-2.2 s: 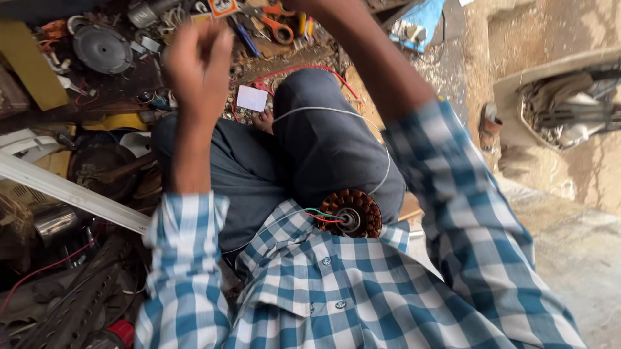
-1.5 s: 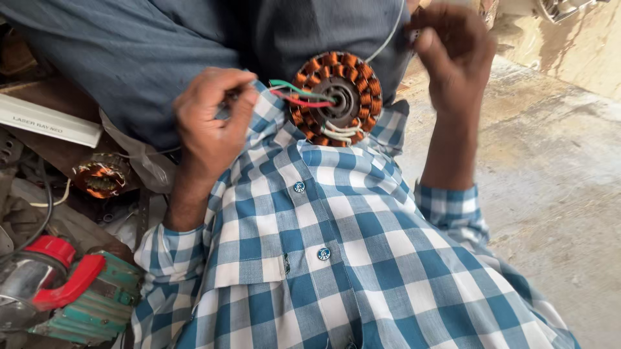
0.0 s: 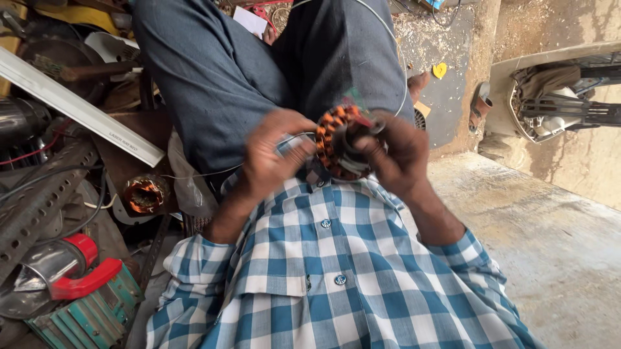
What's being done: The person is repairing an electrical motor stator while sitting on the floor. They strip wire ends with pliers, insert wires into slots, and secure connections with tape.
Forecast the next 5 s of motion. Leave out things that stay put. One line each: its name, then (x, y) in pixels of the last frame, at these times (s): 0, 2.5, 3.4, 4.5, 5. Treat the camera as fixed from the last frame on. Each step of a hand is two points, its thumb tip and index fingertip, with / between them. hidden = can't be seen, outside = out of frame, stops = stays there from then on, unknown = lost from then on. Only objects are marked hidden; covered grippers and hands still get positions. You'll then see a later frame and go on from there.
copper-wound motor stator with shaft: (346, 142) (239, 43) (259, 59) (262, 60) (270, 60)
left hand: (309, 142)/(308, 128) outside outside unknown
right hand: (355, 137)/(354, 121) (244, 93)/(232, 39) (237, 93)/(224, 64) (255, 67)/(249, 43) (278, 27)/(277, 11)

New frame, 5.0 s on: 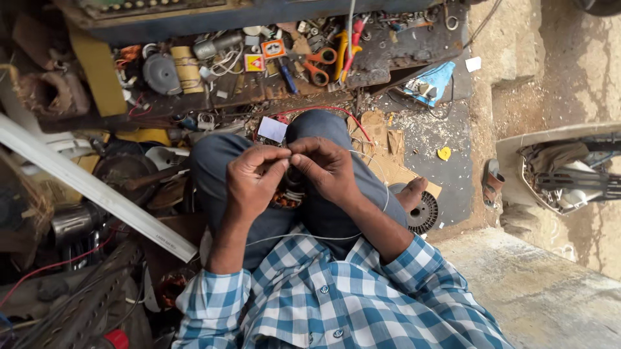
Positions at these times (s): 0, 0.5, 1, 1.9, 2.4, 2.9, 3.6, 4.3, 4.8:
copper-wound motor stator with shaft: (288, 189) (288, 189) (288, 189) (288, 189) (278, 191) (216, 220) (224, 214) (238, 219) (238, 223)
small white insulation paper piece: (290, 157) (289, 173) (293, 185) (255, 198) (269, 210) (214, 230) (212, 238) (219, 225) (230, 233)
left hand: (284, 158)/(284, 151) (285, 173)/(275, 160) (290, 187)/(279, 173) (250, 197)/(249, 191) (264, 207)/(260, 203) (207, 230)/(199, 228) (202, 235)/(206, 233) (228, 226)/(223, 225) (230, 238)/(230, 231)
right hand: (295, 160)/(295, 149) (296, 181)/(295, 173) (296, 184)/(299, 179) (326, 183)/(334, 149) (287, 179)/(289, 168) (234, 195)/(233, 190) (243, 189)/(242, 188) (258, 222)/(259, 208) (253, 235)/(254, 217)

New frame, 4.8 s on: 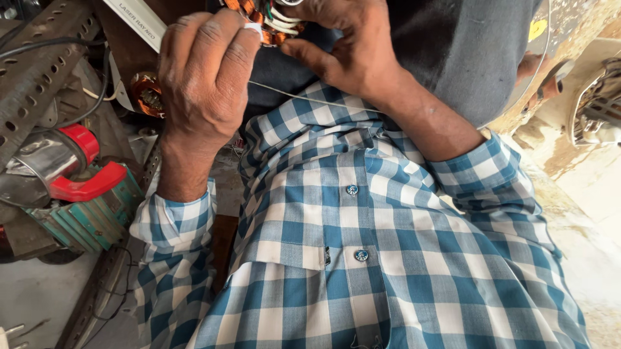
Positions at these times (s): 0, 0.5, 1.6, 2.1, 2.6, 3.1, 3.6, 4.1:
copper-wound motor stator with shaft: (269, 15) (265, 19) outside outside outside outside outside (263, 5)
small yellowish insulation piece: hidden hidden hidden hidden hidden outside (269, 35) (262, 23)
right hand: (286, 48)/(295, 15) (278, 32)/(280, 20) (280, 29)/outside (282, 22)/outside (282, 26)/outside (281, 37)/(278, 4) (280, 35)/(281, 9) (278, 37)/(283, 16)

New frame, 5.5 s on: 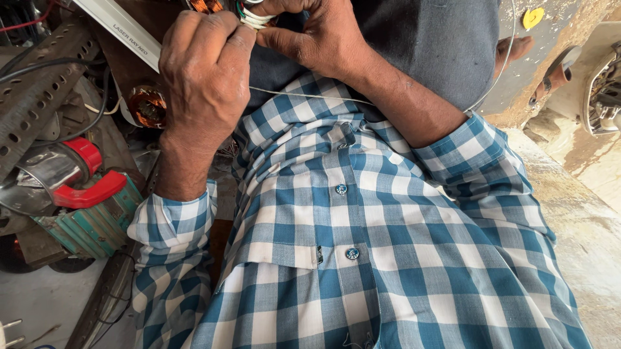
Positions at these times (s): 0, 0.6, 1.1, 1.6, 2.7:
copper-wound motor stator with shaft: (233, 10) (227, 5) outside outside outside
long white string: (325, 97) (325, 97) (325, 97) (325, 97) (365, 97)
left hand: (241, 38)/(246, 28) (243, 40)/(244, 20) (244, 33)/(248, 20) (253, 34)/(249, 16) (229, 40)/(216, 24)
right hand: (247, 37)/(258, 18) (251, 35)/(252, 19) (253, 39)/(247, 17) (256, 37)/(247, 9) outside

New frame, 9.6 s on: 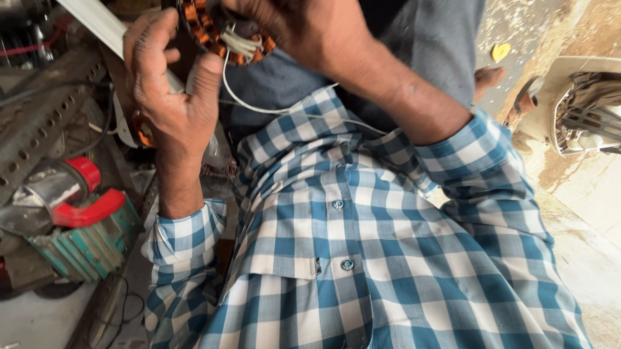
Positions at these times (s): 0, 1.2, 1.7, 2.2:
copper-wound motor stator with shaft: (225, 27) (241, 17) (230, 11) (226, 2)
left hand: (226, 63)/(173, 12) (268, 63)/outside (248, 62)/outside (251, 55)/outside

